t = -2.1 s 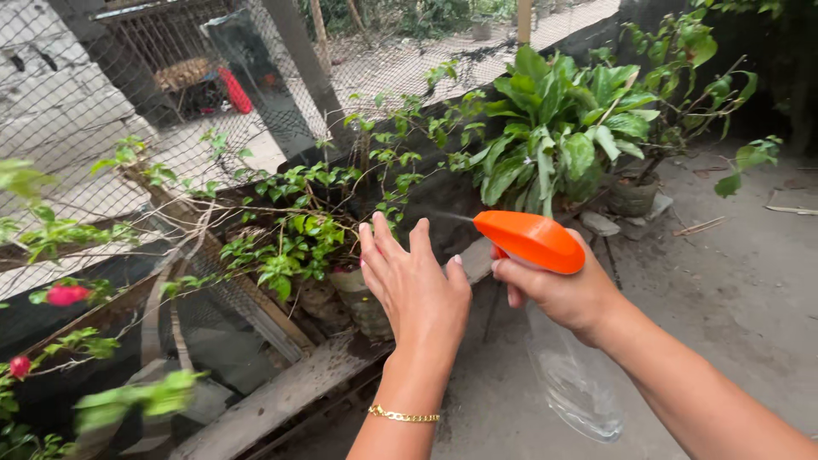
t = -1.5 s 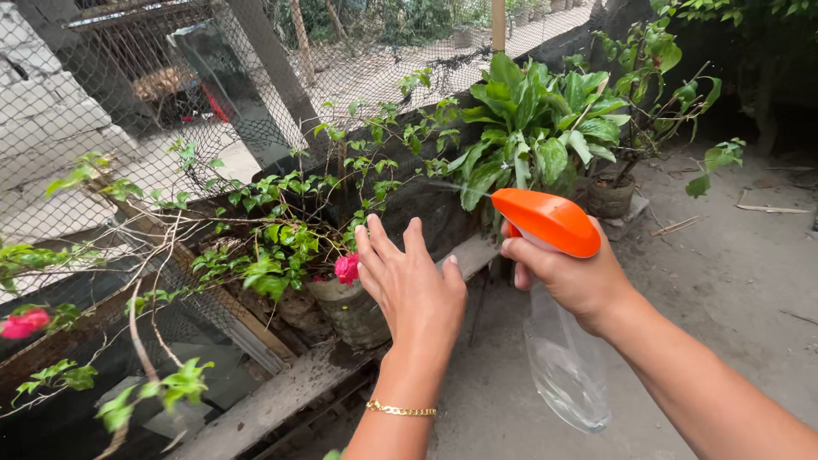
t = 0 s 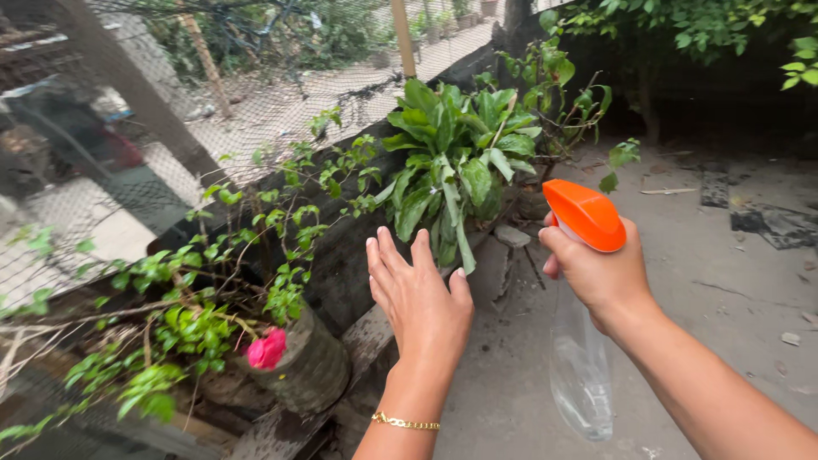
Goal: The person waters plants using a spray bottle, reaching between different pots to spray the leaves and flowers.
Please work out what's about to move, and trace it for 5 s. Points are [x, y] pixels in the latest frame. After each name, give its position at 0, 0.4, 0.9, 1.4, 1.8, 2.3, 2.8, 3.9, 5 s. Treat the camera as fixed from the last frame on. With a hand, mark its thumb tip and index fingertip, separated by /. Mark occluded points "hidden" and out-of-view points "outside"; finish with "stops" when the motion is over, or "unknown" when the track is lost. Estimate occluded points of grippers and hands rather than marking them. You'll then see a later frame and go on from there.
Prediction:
clear spray bottle with orange head: [582, 304] [575, 293] [542, 280] [518, 265] [486, 250] [466, 244] [502, 217] [609, 191] [574, 169]
left hand: [459, 276]/[419, 234] [463, 242]/[428, 203] [453, 229]/[423, 188] [437, 223]/[409, 186] [417, 216]/[391, 180] [409, 213]/[384, 177] [424, 200]/[401, 169] [535, 178]/[517, 144] [590, 149]/[573, 111]
right hand: [544, 232]/[546, 224] [526, 232]/[528, 231] [501, 231]/[503, 234] [478, 216]/[481, 215] [450, 205]/[453, 201] [431, 202]/[434, 198] [487, 166]/[490, 163] [593, 149]/[595, 141] [556, 129]/[563, 125]

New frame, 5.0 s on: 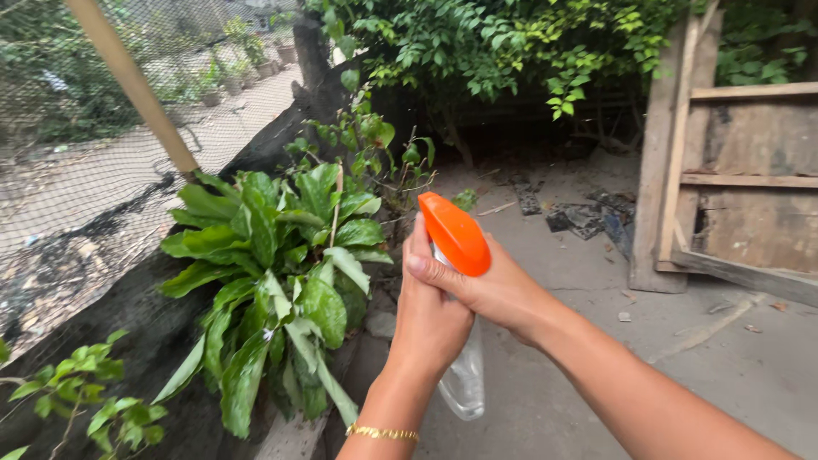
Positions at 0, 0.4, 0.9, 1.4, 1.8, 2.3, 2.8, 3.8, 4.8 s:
clear spray bottle with orange head: [458, 304] [386, 332] [342, 327] [344, 303] [354, 287] [347, 253] [327, 225] [352, 221] [356, 231]
left hand: [469, 267]/[425, 211] [401, 239]/[377, 253] [345, 245]/[323, 250] [351, 231]/[325, 235] [356, 205]/[339, 221] [347, 178]/[326, 193] [328, 156]/[312, 168] [365, 157]/[347, 158] [374, 171]/[356, 176]
right hand: [414, 264]/[417, 232] [433, 257]/[448, 210] [433, 241]/[447, 215] [437, 236]/[448, 214] [463, 227]/[471, 199] [470, 215]/[478, 193] [453, 196]/[462, 176] [465, 195]/[479, 181] [463, 191]/[476, 177]

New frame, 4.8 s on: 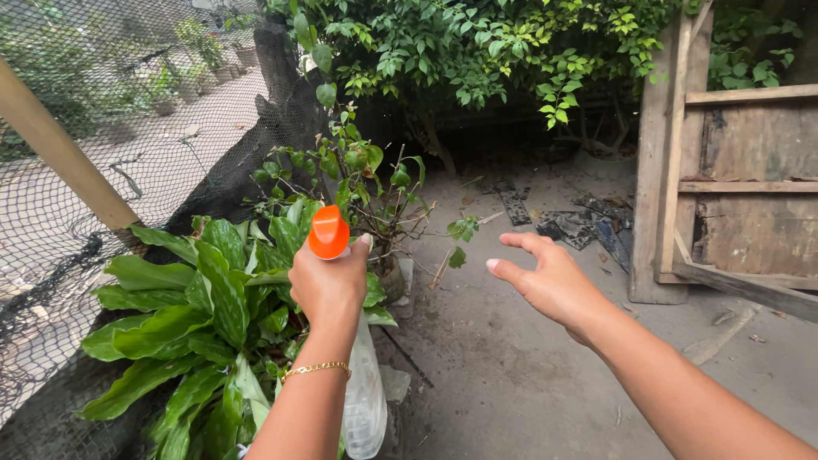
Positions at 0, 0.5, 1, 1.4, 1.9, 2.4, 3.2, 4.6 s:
clear spray bottle with orange head: [349, 326] [345, 326] [338, 325] [355, 322] [418, 281] [493, 250] [534, 257] [548, 252]
left hand: [368, 240]/[344, 246] [362, 247]/[337, 242] [353, 247]/[327, 244] [372, 245]/[351, 243] [437, 204]/[418, 210] [445, 195]/[422, 189] [443, 207]/[416, 201] [450, 211]/[422, 203]
right hand: [491, 266]/[503, 238] [471, 265]/[487, 241] [439, 266]/[454, 235] [435, 265]/[447, 235] [409, 269]/[409, 191] [472, 196]/[469, 186] [491, 202]/[492, 198] [498, 206]/[501, 212]

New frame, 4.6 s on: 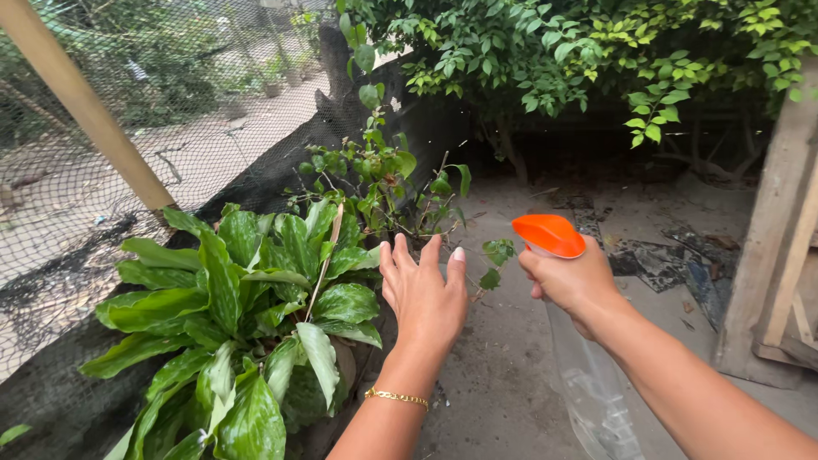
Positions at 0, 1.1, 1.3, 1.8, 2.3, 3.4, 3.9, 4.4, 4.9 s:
clear spray bottle with orange head: [575, 330] [587, 344] [582, 346] [528, 355] [462, 386] outside outside outside outside
left hand: [460, 256]/[435, 238] [450, 296]/[420, 278] [442, 297]/[410, 280] [389, 322]/[355, 302] [315, 364]/[278, 344] outside outside outside outside
right hand: [522, 259]/[527, 266] [535, 272]/[537, 270] [526, 273]/[535, 279] [473, 281]/[473, 277] [405, 301]/[408, 287] outside/[302, 433] outside/[277, 459] [377, 436]/[370, 411] outside/[377, 445]

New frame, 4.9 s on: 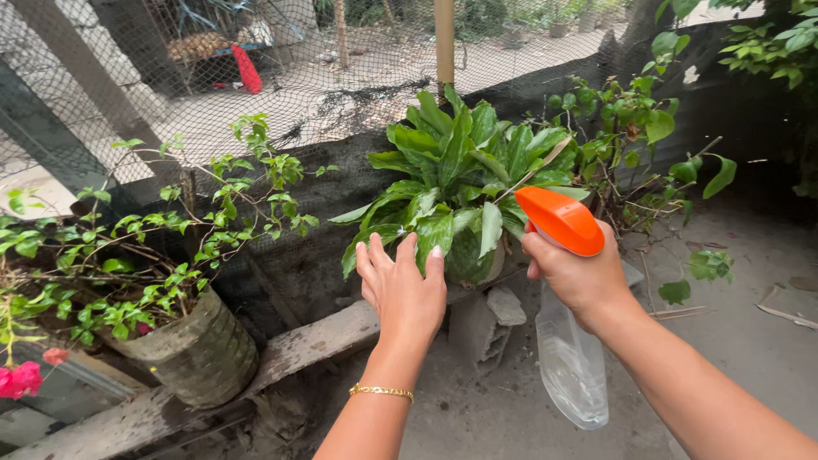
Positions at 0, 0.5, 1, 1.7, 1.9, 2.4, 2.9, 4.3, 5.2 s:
clear spray bottle with orange head: [565, 304] [574, 323] [598, 322] [642, 309] [651, 306] [654, 289] [626, 275] [582, 319] [547, 335]
left hand: [437, 255]/[411, 237] [447, 260]/[417, 240] [474, 257]/[444, 234] [505, 244]/[476, 221] [508, 239]/[480, 216] [515, 233]/[488, 210] [500, 234]/[474, 208] [457, 250]/[433, 223] [430, 261]/[407, 234]
right hand: [527, 238]/[525, 230] [519, 259]/[517, 250] [547, 252]/[545, 244] [615, 231]/[616, 227] [627, 226]/[628, 225] [641, 209]/[642, 209] [605, 202]/[607, 197] [553, 239]/[552, 240] [511, 251]/[515, 244]

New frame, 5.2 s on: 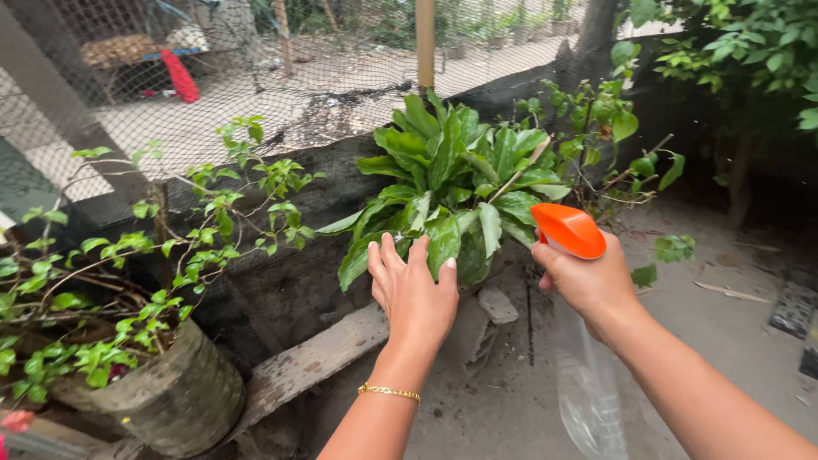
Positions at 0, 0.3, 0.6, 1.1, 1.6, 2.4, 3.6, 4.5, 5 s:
clear spray bottle with orange head: [580, 326] [601, 320] [633, 316] [673, 322] [645, 324] [495, 370] outside outside outside
left hand: [451, 265]/[422, 239] [457, 263]/[425, 236] [487, 261]/[453, 234] [511, 271]/[474, 243] [482, 294]/[439, 268] [339, 379]/[284, 356] outside outside outside
right hand: [536, 248]/[537, 241] [554, 250]/[553, 251] [588, 239]/[588, 234] [625, 244]/[620, 248] [596, 250]/[591, 247] [439, 310]/[433, 294] [244, 418]/[243, 397] outside outside

